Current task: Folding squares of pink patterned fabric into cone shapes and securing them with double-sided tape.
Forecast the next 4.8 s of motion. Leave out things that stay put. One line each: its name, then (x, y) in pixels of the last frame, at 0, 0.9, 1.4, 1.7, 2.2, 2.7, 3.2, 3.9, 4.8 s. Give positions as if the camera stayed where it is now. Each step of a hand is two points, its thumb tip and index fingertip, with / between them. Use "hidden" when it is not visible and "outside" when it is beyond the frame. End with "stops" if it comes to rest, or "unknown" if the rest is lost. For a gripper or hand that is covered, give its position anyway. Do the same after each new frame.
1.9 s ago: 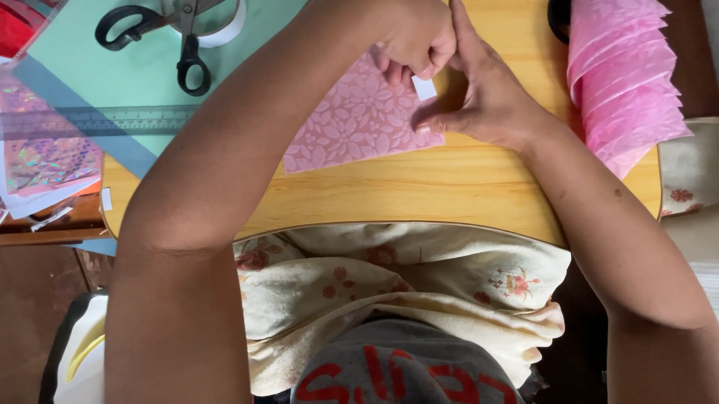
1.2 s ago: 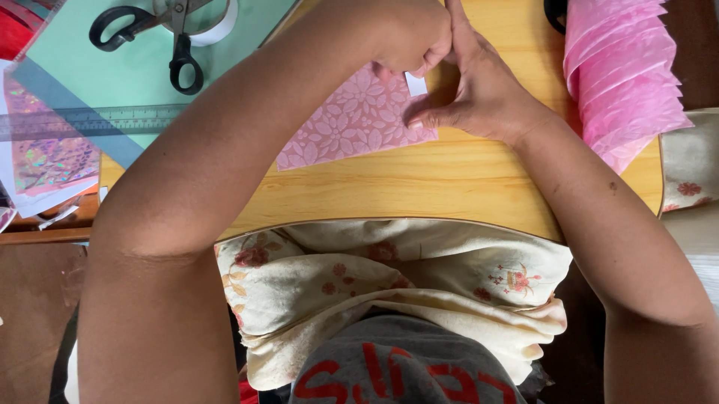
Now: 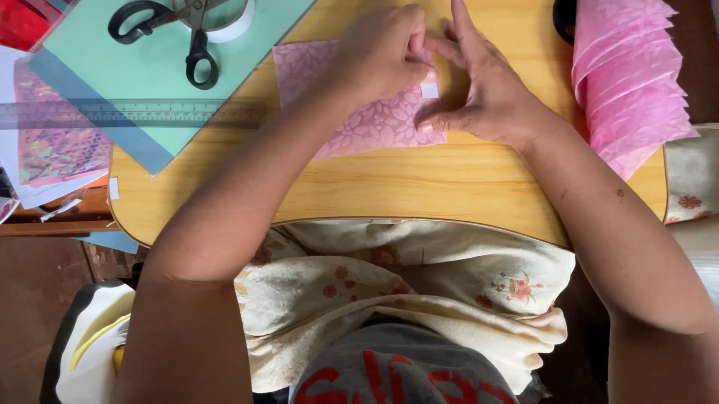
small white piece of double-sided tape with backing: (429, 89) (408, 68) stops
left hand: (423, 72)/(411, 56) (424, 63)/(409, 55) (424, 65)/(411, 61) (429, 81)/(413, 65) (436, 62)/(420, 50) (442, 47)/(428, 41) (443, 52)/(426, 42) (439, 48)/(425, 38) (433, 58)/(421, 48)
right hand: (431, 135)/outside (420, 132)/(429, 90) (421, 136)/(423, 110) (423, 137)/(428, 115) (426, 124)/(432, 85) (429, 126)/(428, 89) (430, 123)/(429, 91) (427, 126)/(435, 94) (428, 127)/(436, 76)

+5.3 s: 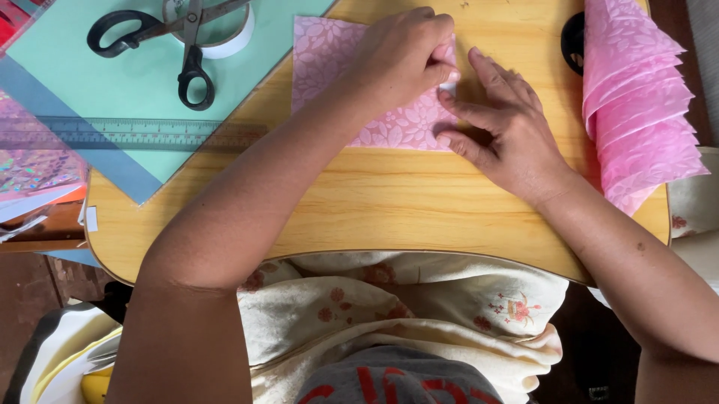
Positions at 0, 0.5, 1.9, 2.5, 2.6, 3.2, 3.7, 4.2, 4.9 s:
pink floral fabric square: (374, 85) (374, 85) (356, 73) (356, 88) (354, 86) (352, 63) (363, 83) stops
small white piece of double-sided tape with backing: (447, 89) (447, 89) (422, 45) (413, 55) (412, 53) (417, 12) (411, 30) (410, 14) (412, 15)
left hand: (452, 69)/(436, 61) (417, 53)/(423, 19) outside (397, 14)/outside (393, 8)/outside outside (401, 14)/outside (400, 5)/(409, 2) (409, 9)/(414, 14)
right hand: (443, 144)/(445, 104) (436, 150)/(433, 109) (411, 35)/(410, 39) (406, 46)/(406, 47) (407, 45)/(407, 45) (411, 38)/(416, 53) (416, 32)/(422, 56) (413, 39)/(417, 56) (417, 37)/(418, 50)

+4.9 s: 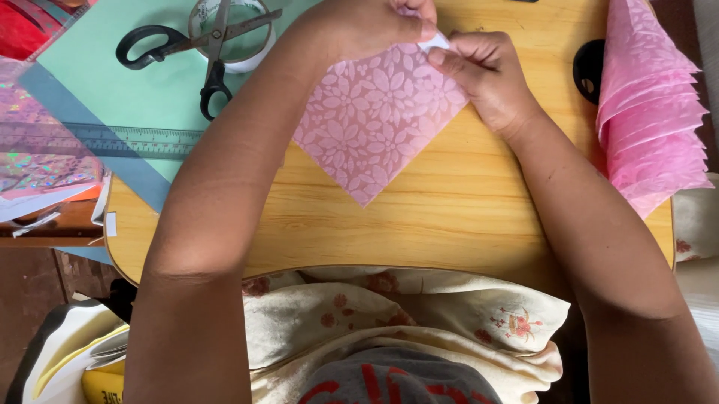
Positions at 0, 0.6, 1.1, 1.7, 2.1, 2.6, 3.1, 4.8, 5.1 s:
pink floral fabric square: (380, 101) (379, 93) (389, 99) (388, 108) (387, 110) (387, 109) (386, 109) (390, 66) (395, 18)
small white piece of double-sided tape with backing: (434, 43) (431, 25) (441, 28) hidden hidden hidden hidden hidden hidden
left hand: (426, 32)/(430, 37) (409, 10)/(419, 13) (424, 13)/(419, 16) (418, 32)/(420, 43) (417, 35)/(420, 46) (417, 36)/(419, 47) (415, 37)/(420, 48) outside (335, 3)/outside
right hand: (433, 59)/(433, 71) (448, 51)/(441, 45) (447, 45)/(448, 34) (444, 44)/(446, 42) (439, 46)/(443, 46) (439, 47)/(443, 47) (437, 48)/(442, 47) (463, 22)/(461, 22) (496, 1)/(495, 9)

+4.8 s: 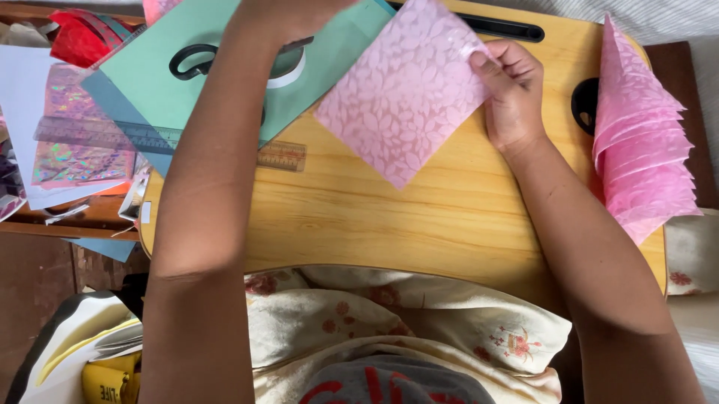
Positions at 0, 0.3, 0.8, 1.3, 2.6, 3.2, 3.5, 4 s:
pink floral fabric square: (409, 92) (417, 51) (407, 96) (414, 90) (424, 115) (425, 121) stops
left hand: (392, 5)/(368, 2) (366, 36)/(354, 31) (404, 37)/(408, 41) (346, 6)/(400, 84) (394, 106)/(402, 104) (391, 113)/(395, 114) (388, 105)/(400, 100) (388, 107)/(402, 101)
right hand: (477, 58)/(474, 59) (506, 43)/(505, 50) (462, 75)/(438, 48) (456, 75)/(440, 52) (498, 99)/(490, 83) (496, 96)/(490, 87) (499, 99)/(493, 88) (493, 111)/(495, 89)

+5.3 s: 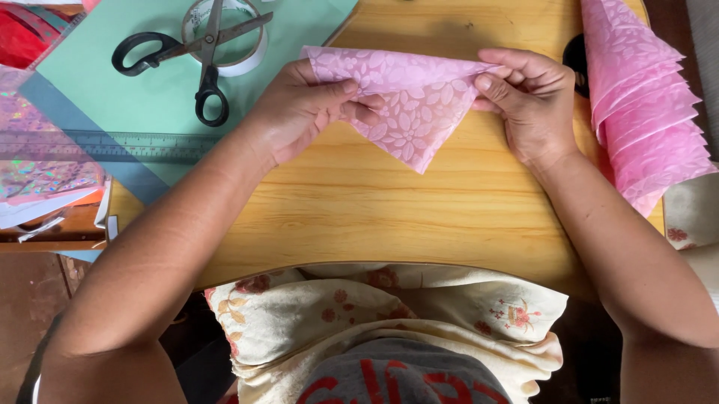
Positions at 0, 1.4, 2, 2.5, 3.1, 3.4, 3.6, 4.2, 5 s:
left hand: (351, 89)/(361, 80) (361, 101)/(368, 94) (355, 88)/(363, 82) (360, 102)/(375, 91) (354, 98)/(370, 93) (356, 103)/(366, 101) (363, 97)/(372, 110) (360, 98)/(372, 100) (363, 123)/(385, 117)
right hand: (481, 81)/(485, 53) (480, 77)/(483, 62) (481, 79)/(488, 62) (489, 75)/(487, 72) (487, 73)/(487, 66) (487, 76)/(487, 67) (486, 75)/(488, 68) (487, 74)/(488, 64) (494, 73)/(494, 61)

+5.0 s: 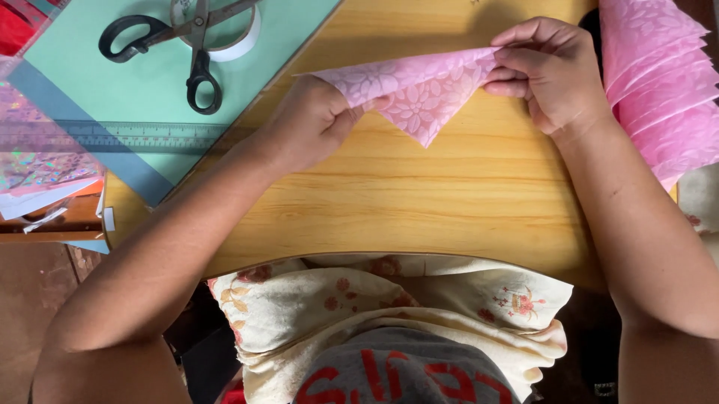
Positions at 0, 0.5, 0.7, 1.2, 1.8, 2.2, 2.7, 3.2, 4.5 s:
pink floral fabric square: (411, 88) (408, 94) (410, 99) (409, 102) (411, 104) (416, 104) (413, 102) (411, 83) (488, 74)
left hand: (361, 109)/(384, 103) (368, 126)/(380, 109) (372, 130)/(377, 112) (374, 136)/(370, 123) (365, 142)/(386, 124) (367, 126)/(374, 112) (363, 129)/(379, 111) (367, 132)/(371, 127) (454, 142)/(462, 141)
right hand: (502, 54)/(502, 42) (502, 53)/(500, 41) (501, 53)/(498, 42) (499, 51)/(497, 42) (503, 51)/(493, 43) (489, 56)/(495, 51) (464, 73)/(487, 64) (428, 115)/(482, 33) (538, 20)/outside

